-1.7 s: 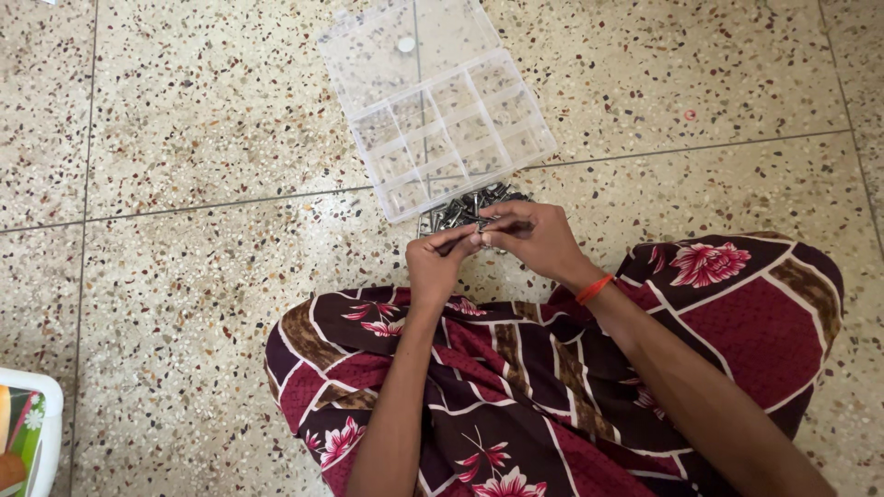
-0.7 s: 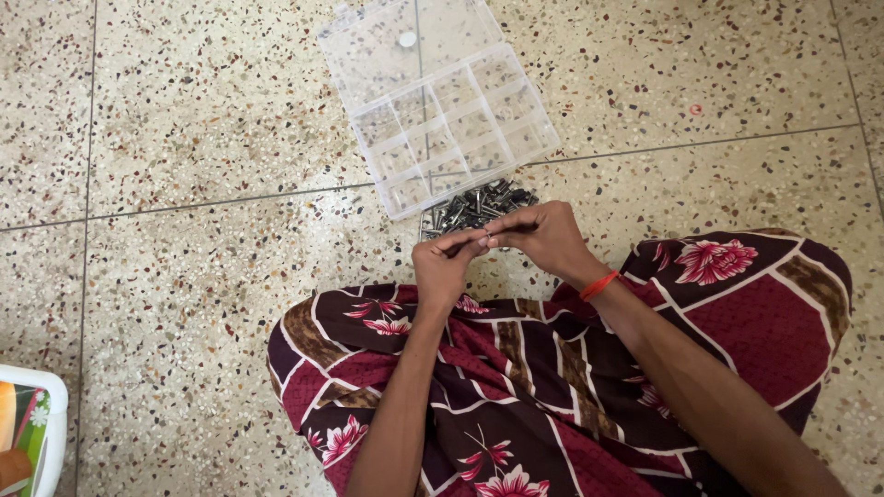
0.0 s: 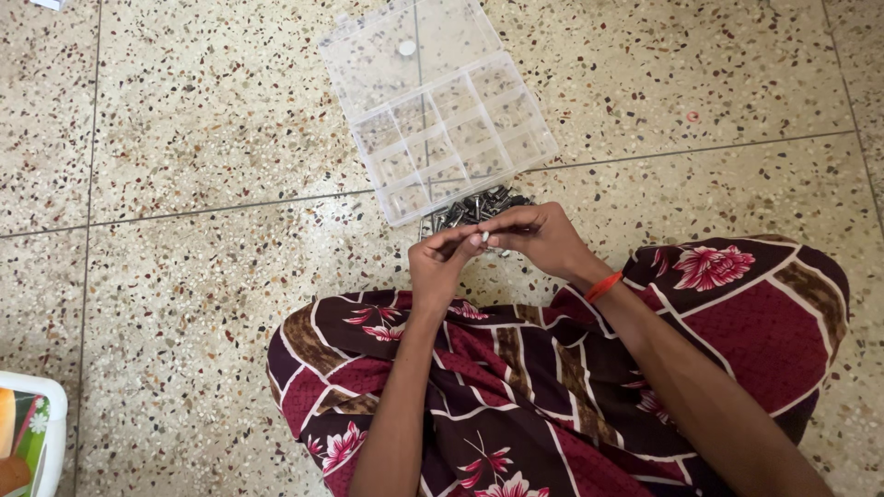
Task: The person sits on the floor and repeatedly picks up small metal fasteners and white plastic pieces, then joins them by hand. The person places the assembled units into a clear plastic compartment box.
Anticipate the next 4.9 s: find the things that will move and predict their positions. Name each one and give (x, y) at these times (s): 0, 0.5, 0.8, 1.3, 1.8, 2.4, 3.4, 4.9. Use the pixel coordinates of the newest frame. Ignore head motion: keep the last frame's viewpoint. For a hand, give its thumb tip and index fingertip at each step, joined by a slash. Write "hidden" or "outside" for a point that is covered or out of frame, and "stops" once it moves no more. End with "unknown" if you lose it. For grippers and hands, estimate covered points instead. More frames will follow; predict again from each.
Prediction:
left hand: (475, 237)/(475, 225) (481, 238)/(488, 233) (488, 241)/(493, 235) (478, 238)/(479, 229) (482, 237)/(480, 231) (479, 238)/(476, 230) (478, 237)/(477, 228) (485, 237)/(483, 222)

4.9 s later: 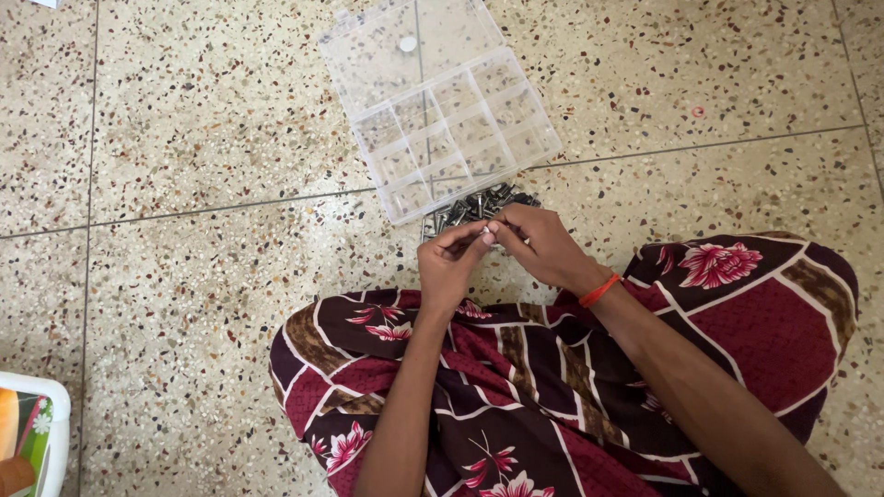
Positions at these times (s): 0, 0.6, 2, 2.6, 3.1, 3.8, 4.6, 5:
left hand: (487, 237)/(485, 223) (485, 236)/(483, 224) (469, 233)/(469, 225) (474, 233)/(469, 222) (475, 233)/(471, 223) (482, 238)/(480, 227) stops

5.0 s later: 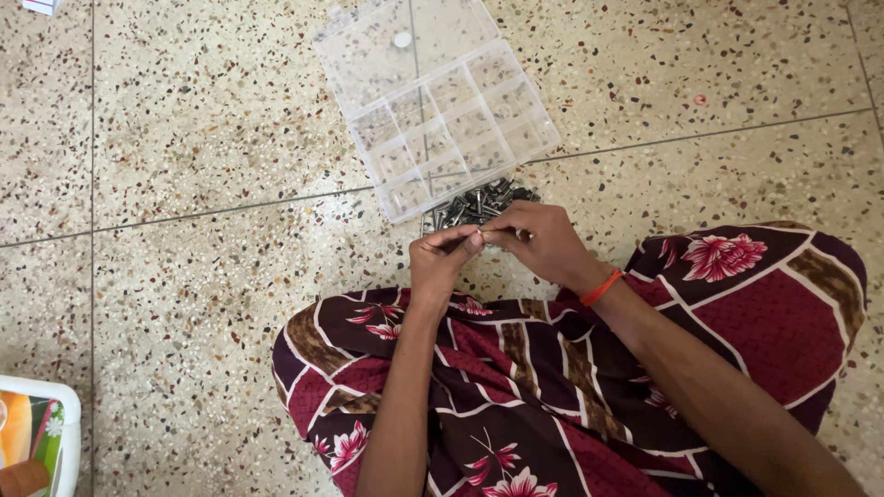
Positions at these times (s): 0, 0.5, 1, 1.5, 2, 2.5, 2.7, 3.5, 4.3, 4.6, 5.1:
small white plastic clip: (479, 232) (485, 240) (482, 231) (482, 228) hidden hidden hidden hidden (399, 203) stops
left hand: (479, 239)/(476, 228) (481, 246)/(479, 235) (478, 236)/(478, 228) (480, 234)/(478, 224) (452, 221)/(448, 209) (403, 180)/(399, 170) (402, 180)/(399, 166) (409, 179)/(400, 167) (485, 250)/(482, 239) (491, 248)/(485, 238) (485, 239)/(486, 224)
right hand: (489, 239)/(488, 230) (496, 240)/(491, 234) (492, 235)/(483, 227) (493, 229)/(487, 223) (489, 231)/(483, 225) (491, 235)/(489, 230) (489, 238)/(489, 231) (500, 230)/(496, 225) (516, 259)/(511, 240) (510, 257)/(511, 242) (490, 237)/(497, 228)

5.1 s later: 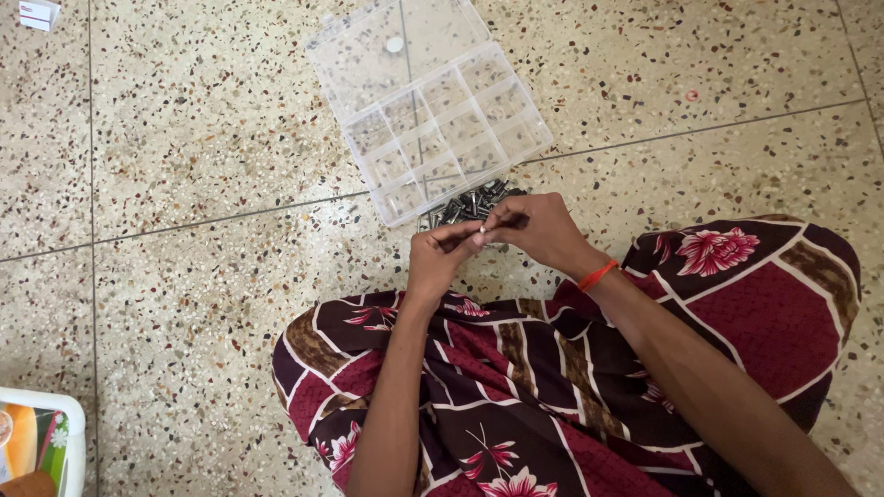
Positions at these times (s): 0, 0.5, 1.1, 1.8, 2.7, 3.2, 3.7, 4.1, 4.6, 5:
left hand: (481, 239)/(481, 224) (475, 235)/(473, 220) (480, 234)/(477, 220) (469, 226)/(479, 247) (473, 230)/(476, 224) (467, 224)/(473, 233) (467, 229)/(466, 214) (469, 230)/(468, 218) (472, 231)/(471, 219) (477, 233)/(473, 216)

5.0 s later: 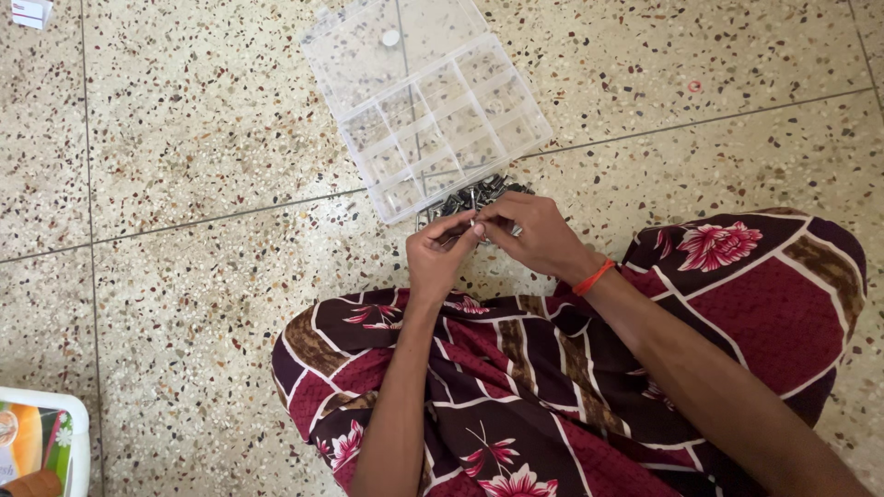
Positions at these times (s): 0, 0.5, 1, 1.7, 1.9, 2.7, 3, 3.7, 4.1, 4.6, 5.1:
left hand: (477, 229)/(473, 211) (475, 233)/(471, 222) (477, 238)/(474, 226) (477, 236)/(471, 223) (481, 240)/(477, 230) (445, 243)/(441, 239) (466, 242)/(468, 233) (469, 236)/(473, 231) stops
right hand: (480, 228)/(482, 218) (482, 230)/(485, 221) (488, 232)/(489, 225) (485, 229)/(485, 220) (487, 230)/(489, 227) (521, 189)/(519, 197) (494, 219)/(492, 220) (487, 226)/(486, 227) stops

